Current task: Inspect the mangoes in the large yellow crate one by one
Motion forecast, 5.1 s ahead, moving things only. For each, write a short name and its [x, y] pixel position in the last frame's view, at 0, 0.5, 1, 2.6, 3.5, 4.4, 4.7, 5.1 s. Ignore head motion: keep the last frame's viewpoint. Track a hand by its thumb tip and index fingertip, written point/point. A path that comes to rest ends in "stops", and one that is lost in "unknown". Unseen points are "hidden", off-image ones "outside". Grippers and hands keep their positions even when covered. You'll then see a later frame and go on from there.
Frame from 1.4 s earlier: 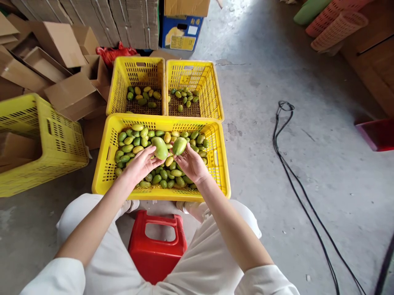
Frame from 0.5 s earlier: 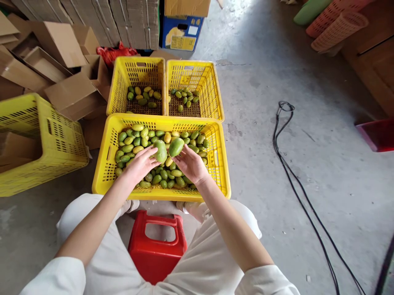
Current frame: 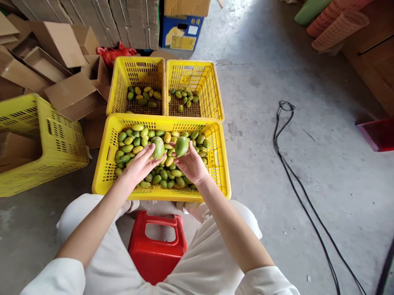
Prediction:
small green mango: [182, 146] [184, 149] [177, 149] [180, 153] [179, 152] [176, 152] stops
left hand: [156, 144]/[156, 140] [150, 139]/[156, 142] [160, 151]/[156, 142] [156, 145]/[160, 144] [154, 144]/[157, 144] [155, 144]/[156, 139] [156, 143]/[158, 145] [158, 146]/[159, 146]
right hand: [185, 138]/[175, 143] [188, 137]/[174, 141] [178, 150]/[180, 141] [180, 145]/[177, 143] [176, 146]/[177, 143] [174, 146]/[173, 148] [173, 146]/[170, 150] [174, 145]/[170, 145]

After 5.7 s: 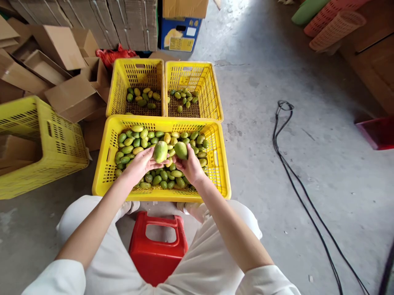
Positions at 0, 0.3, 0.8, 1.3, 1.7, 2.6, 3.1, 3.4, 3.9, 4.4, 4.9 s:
light green mango: [161, 152] [160, 152] [156, 153] [157, 152] [156, 153] [157, 154] [160, 153] [160, 153] [155, 155] [159, 154] [154, 157]
left hand: [158, 147]/[162, 149] [156, 145]/[161, 147] [159, 149]/[161, 145] [154, 146]/[160, 145] [161, 150]/[161, 149] [154, 146]/[158, 146] [163, 153]/[161, 148] [160, 151]/[159, 149] stops
right hand: [183, 138]/[177, 154] [180, 142]/[177, 147] [181, 144]/[182, 145] [182, 140]/[176, 148] [178, 144]/[176, 143] [176, 147]/[175, 146] [177, 145]/[175, 147] [176, 146]/[178, 146] [177, 145]/[175, 147] [177, 144]/[174, 147] [180, 139]/[174, 148]

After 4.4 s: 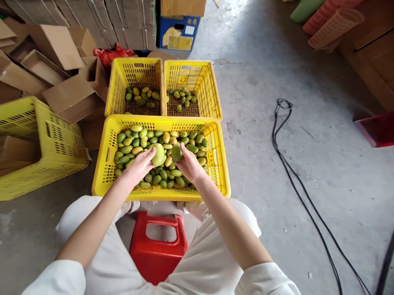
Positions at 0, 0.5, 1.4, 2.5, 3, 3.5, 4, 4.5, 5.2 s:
light green mango: [158, 154] [153, 156] [158, 156] [150, 161] [152, 178] [143, 133] hidden hidden hidden
small green mango: [177, 152] [178, 151] [184, 153] [181, 162] [183, 170] [197, 130] hidden hidden hidden
left hand: [157, 148]/[161, 145] [158, 150]/[158, 150] [158, 149]/[154, 145] [149, 156]/[150, 151] [153, 174]/[151, 171] [141, 122]/[142, 116] [128, 125]/[131, 122] unknown
right hand: [176, 143]/[173, 147] [179, 139]/[173, 147] [171, 149]/[180, 145] [179, 155]/[182, 155] [183, 166]/[187, 166] [199, 126]/[200, 127] [210, 128]/[210, 130] [174, 169]/[172, 168] [165, 180]/[163, 176]

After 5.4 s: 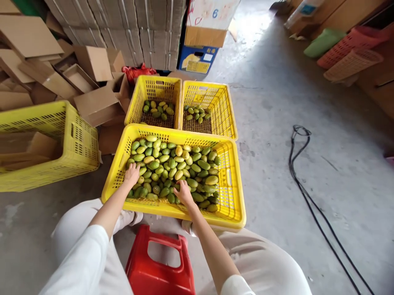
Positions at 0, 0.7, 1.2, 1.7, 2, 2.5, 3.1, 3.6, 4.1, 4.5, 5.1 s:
large light green mango: hidden [135, 162] [139, 163] [157, 160] [164, 151] [159, 150] [162, 149] [159, 151] [162, 154] stops
dark green mango: [177, 188] [180, 186] [185, 177] [207, 161] [210, 158] [205, 158] [202, 156] [199, 152] [206, 163] [206, 163] [197, 164]
left hand: [136, 173]/[140, 166] [136, 166]/[134, 159] [139, 158]/[142, 160] [156, 147]/[161, 153] [162, 147]/[162, 145] [154, 139]/[162, 144] [157, 141]/[163, 141] [156, 141]/[161, 140] [164, 146]/[165, 145] [158, 146]/[169, 147] [168, 150]/[165, 145]
right hand: [174, 188]/[174, 185] [176, 186]/[178, 184] [185, 172]/[183, 174] [210, 151]/[203, 157] [215, 148]/[210, 157] [209, 145]/[202, 155] [205, 145]/[202, 149] [203, 151]/[206, 149] [205, 150]/[207, 152] [205, 154]/[205, 154] [195, 150]/[196, 156]

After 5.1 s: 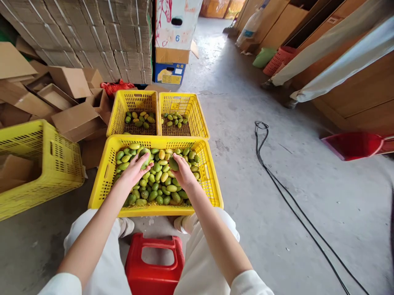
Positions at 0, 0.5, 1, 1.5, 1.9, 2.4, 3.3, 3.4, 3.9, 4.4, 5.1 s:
large light green mango: [144, 157] [148, 159] [151, 160] [147, 155] [151, 154] [149, 161] [150, 160] [150, 160] [155, 156] [151, 159] [143, 163]
dark green mango: [174, 163] [175, 162] [177, 159] [174, 158] [173, 157] [174, 164] [172, 162] [172, 160] [170, 155] [168, 158] [176, 159]
left hand: [149, 155]/[145, 151] [146, 151]/[149, 150] [151, 152]/[152, 155] [145, 151]/[141, 149] [148, 155]/[145, 150] [155, 157]/[153, 156] [153, 155]/[154, 156] [153, 155]/[154, 153] [150, 150]/[152, 149] [149, 154]/[150, 148] [142, 146]/[150, 148]
right hand: [171, 152]/[174, 157] [176, 149]/[171, 155] [177, 149]/[176, 155] [173, 152]/[175, 153] [178, 158]/[174, 147] [167, 156]/[172, 155] [169, 152]/[168, 157] [171, 149]/[167, 158] [170, 151]/[168, 155] [169, 155]/[171, 151] [177, 149]/[177, 154]

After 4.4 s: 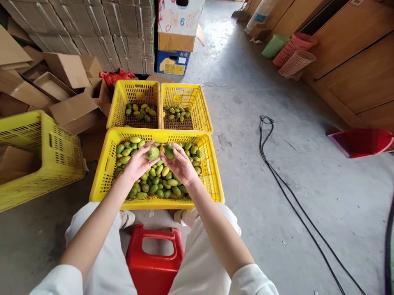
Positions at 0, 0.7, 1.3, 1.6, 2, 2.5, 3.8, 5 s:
large light green mango: [153, 153] [144, 157] [143, 156] [143, 156] [146, 157] [146, 156] [151, 156] [151, 155]
dark green mango: [170, 152] [178, 153] [179, 156] [178, 159] [180, 160] [178, 161] [175, 156] [173, 159]
left hand: [150, 148]/[151, 141] [143, 139]/[151, 142] [144, 142]/[145, 145] [144, 145]/[150, 146] [149, 144]/[149, 148] [142, 143]/[151, 148] [148, 146]/[155, 146] [149, 150]/[150, 144]
right hand: [171, 149]/[174, 145] [179, 143]/[179, 148] [180, 142]/[175, 147] [181, 141]/[176, 149] [180, 142]/[179, 151] [180, 150]/[181, 152] [176, 145]/[176, 149] [168, 147]/[173, 151]

